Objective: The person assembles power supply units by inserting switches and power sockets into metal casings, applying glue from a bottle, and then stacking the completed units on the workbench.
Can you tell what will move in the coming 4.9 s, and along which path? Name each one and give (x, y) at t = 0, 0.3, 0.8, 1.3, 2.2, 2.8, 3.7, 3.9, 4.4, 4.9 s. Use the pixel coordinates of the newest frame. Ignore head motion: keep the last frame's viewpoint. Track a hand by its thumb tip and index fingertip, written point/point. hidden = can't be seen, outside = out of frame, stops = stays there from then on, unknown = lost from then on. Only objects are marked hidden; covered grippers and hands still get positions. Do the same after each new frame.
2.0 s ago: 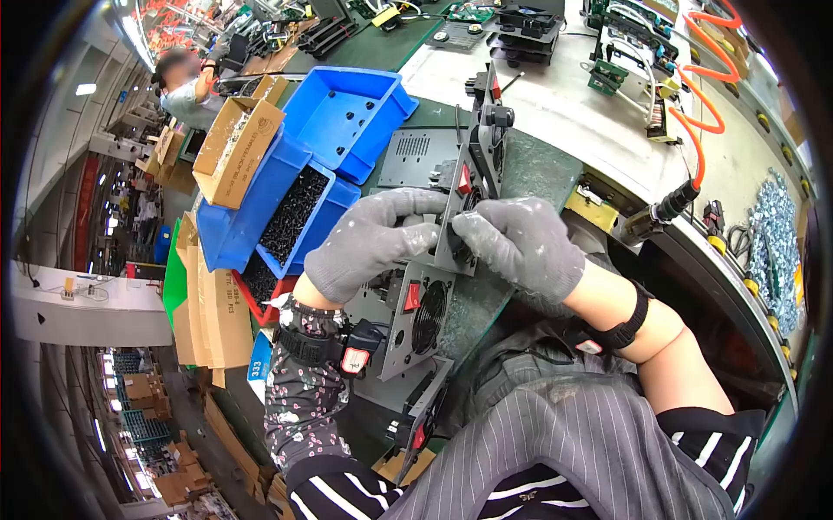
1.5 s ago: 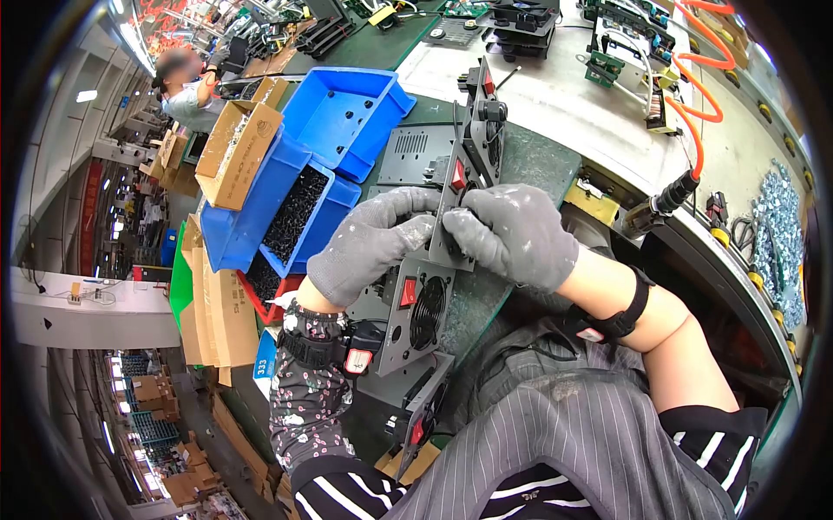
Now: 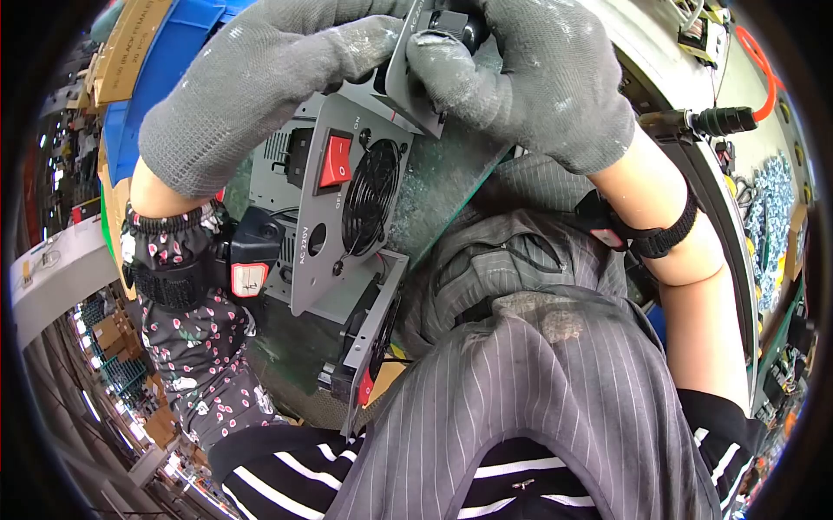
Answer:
black plastic cable gland: (452, 29) (449, 22) (443, 23) (421, 37) stops
black plastic cable gland: hidden hidden hidden (274, 165) (282, 176) (251, 258) (388, 221) (388, 208) (381, 216) (391, 206)
left hand: (411, 20)/(430, 18) (378, 35)/(400, 21) (375, 38)/(399, 24) (224, 265)/(213, 229) (250, 156)/(251, 134) (148, 297)/(175, 213) (304, 284)/(305, 243) (310, 247)/(322, 210) (314, 248)/(328, 214) (244, 282)/(239, 265)
right hand: (418, 39)/(478, 29) (400, 46)/(475, 32) (388, 38)/(460, 45) (433, 49)/outside (358, 189)/(309, 131) (257, 264)/(159, 248) (358, 256)/(343, 214) (354, 245)/(343, 202) (346, 262)/(341, 211) (363, 244)/(347, 193)

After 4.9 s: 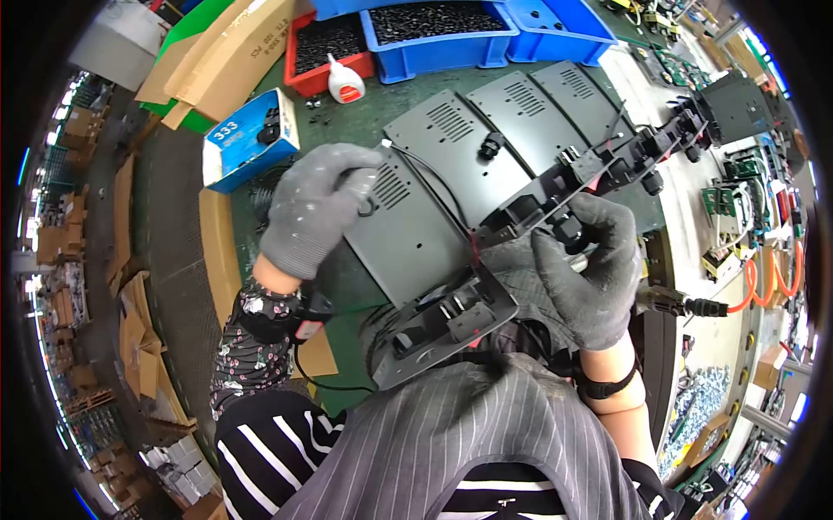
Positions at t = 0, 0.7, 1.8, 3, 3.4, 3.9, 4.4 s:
black plastic cable gland: (568, 230) (546, 224) hidden (564, 226) hidden hidden hidden
left hand: (369, 177)/(373, 161) (400, 193)/(405, 180) (538, 205)/(532, 198) (545, 205)/(557, 177) (539, 218)/(553, 196) (537, 217)/(554, 197) (548, 173)/(549, 205)
right hand: (544, 236)/(574, 205) (548, 239)/(577, 206) (540, 223)/(557, 226) (542, 232)/(570, 217) (552, 226)/(547, 236) (553, 234)/(541, 253) (559, 230)/(548, 249)

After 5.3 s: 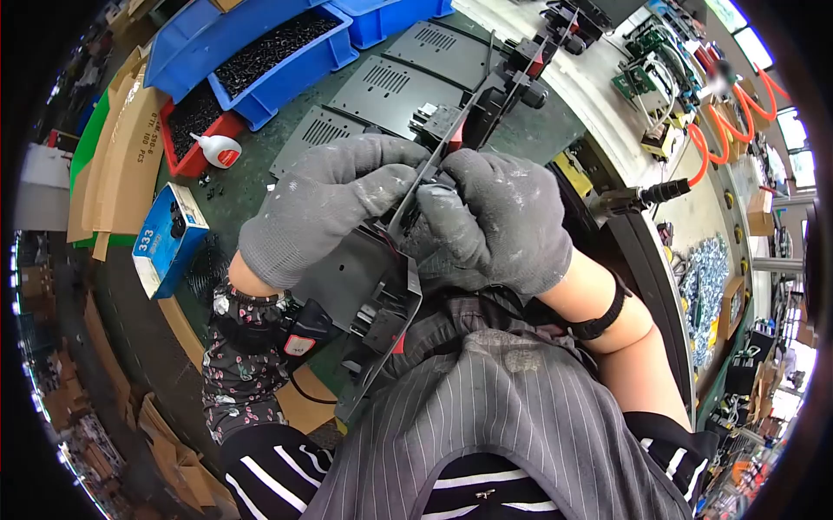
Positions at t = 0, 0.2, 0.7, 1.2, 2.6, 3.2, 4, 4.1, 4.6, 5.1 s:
grey metal casing with fan and red switch: (354, 286) (354, 286) (354, 286) (354, 286) (354, 286) (329, 297) (355, 257) stops
grey metal casing with fan, red switch and loose wire: (351, 134) (351, 134) (351, 134) (351, 134) (351, 134) (351, 134) (376, 153) (368, 151) (359, 151) (359, 151)
black plastic cable gland: (440, 186) (435, 184) (433, 177) (448, 179) hidden (471, 144) stops
black plastic cable gland: (372, 130) hidden hidden hidden (455, 236) (463, 206) (478, 177) (481, 171) (481, 180) (486, 182)
left hand: (412, 174)/(424, 162) (412, 167)/(423, 160) (377, 157)/(392, 144) (413, 163)/(418, 163) (282, 315)/(305, 241) (376, 386)/(358, 337) (423, 308)/(389, 259) (433, 303)/(393, 255) (327, 326)/(305, 269) (174, 271)/(164, 261)
right hand: (424, 201)/(455, 184) (416, 204)/(455, 174) (404, 204)/(439, 186) (420, 197)/(446, 189) (417, 285)/(391, 223) (478, 225)/(469, 183) (481, 192)/(471, 162) (483, 188)/(467, 152) (494, 195)/(460, 144) (489, 187)/(458, 150)

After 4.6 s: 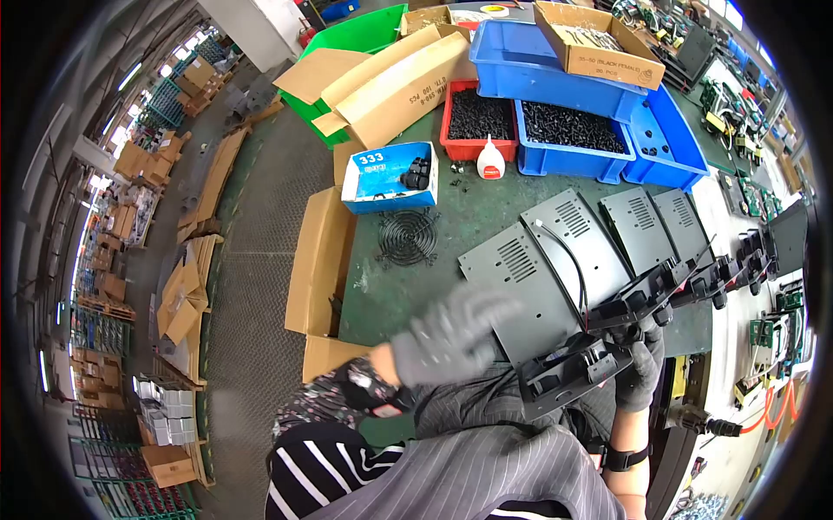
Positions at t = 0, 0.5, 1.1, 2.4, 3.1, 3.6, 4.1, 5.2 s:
grey metal casing with fan and red switch: (536, 318) (536, 318) (536, 318) (532, 297) (532, 281) (534, 274) stops
black plastic cable gland: (630, 334) (633, 337) (637, 341) (577, 366) (576, 371) (578, 364) (575, 371) (573, 360)
left hand: (483, 345)/(517, 301) (382, 201)/(376, 185) (373, 162)/(391, 154) (546, 345)/(553, 326) (544, 363)/(560, 342) (554, 360)/(564, 345) (563, 354)/(581, 332) (554, 355)/(575, 336)
right hand: (642, 350)/(642, 302) (643, 343)/(638, 305) (642, 358)/(645, 324) (559, 374)/(591, 358) (559, 375)/(586, 354) (560, 367)/(579, 352) (554, 368)/(586, 351) (559, 368)/(585, 355)

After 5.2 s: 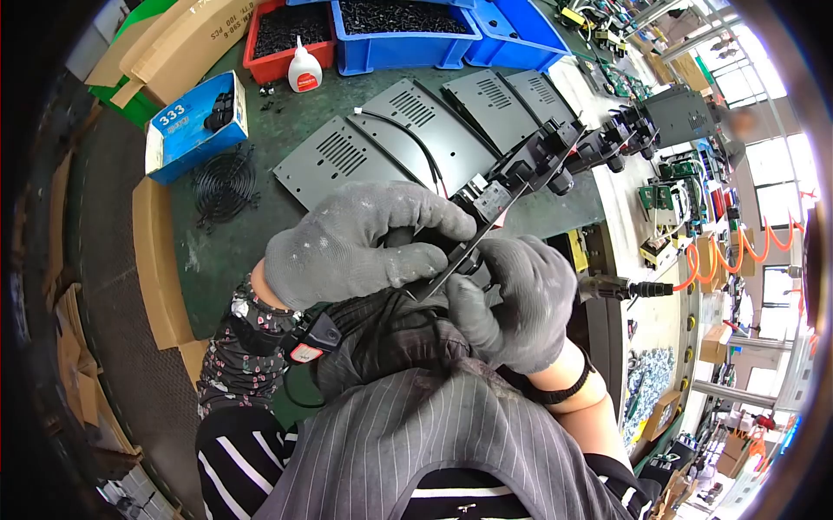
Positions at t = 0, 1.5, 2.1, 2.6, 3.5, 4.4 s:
grey metal casing with fan and red switch: (381, 175) (381, 175) (401, 187) (401, 188) (404, 180) (405, 231)
left hand: (441, 264)/(460, 231) (453, 259)/(460, 236) (423, 267)/(438, 236) (411, 266)/(428, 249) (450, 249)/(455, 218) (452, 250)/(452, 223)
right hand: (454, 277)/(481, 252) (460, 282)/(480, 267) (466, 279)/(472, 273) (469, 297)/(475, 282) (446, 271)/(484, 254) (435, 273)/(455, 245)

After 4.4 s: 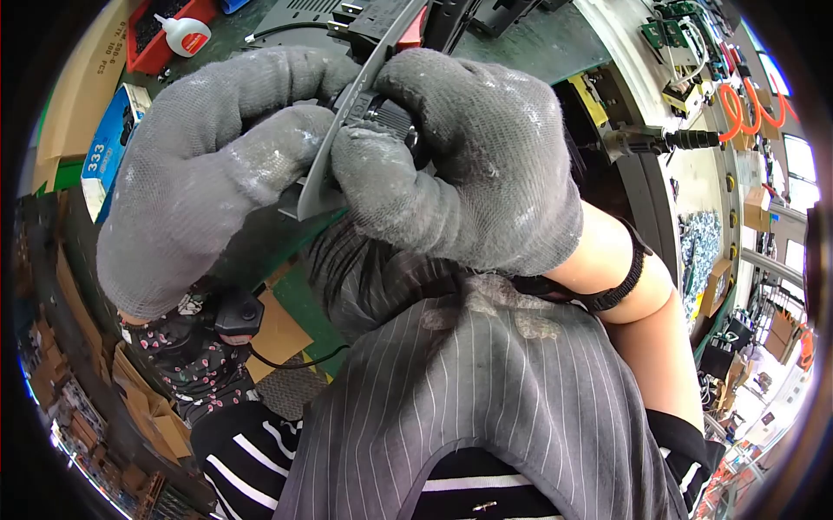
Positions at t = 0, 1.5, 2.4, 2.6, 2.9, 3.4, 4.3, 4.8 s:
grey metal casing with fan and red switch: (332, 130) (304, 98) (297, 109) stops
black plastic cable gland: (387, 123) (397, 130) (399, 136) stops
white glue bottle with red label: (185, 35) (185, 35) (185, 35) (185, 35) (185, 35) (187, 29) (187, 202) (205, 196)
left hand: (337, 122)/(362, 87) (370, 103)/(354, 118) (264, 109)/(290, 72) (158, 104)/(151, 97) (171, 55)/(155, 64) (193, 25)/(174, 39) (211, 245)/(177, 163) (205, 216)/(165, 166)
right hand: (347, 169)/(376, 116) (362, 165)/(415, 131) (414, 168)/(466, 140) (535, 39)/(529, 42) (516, 43)/(517, 42) (517, 45)/(519, 44) (516, 51)/(520, 46) (508, 45)/(505, 27)

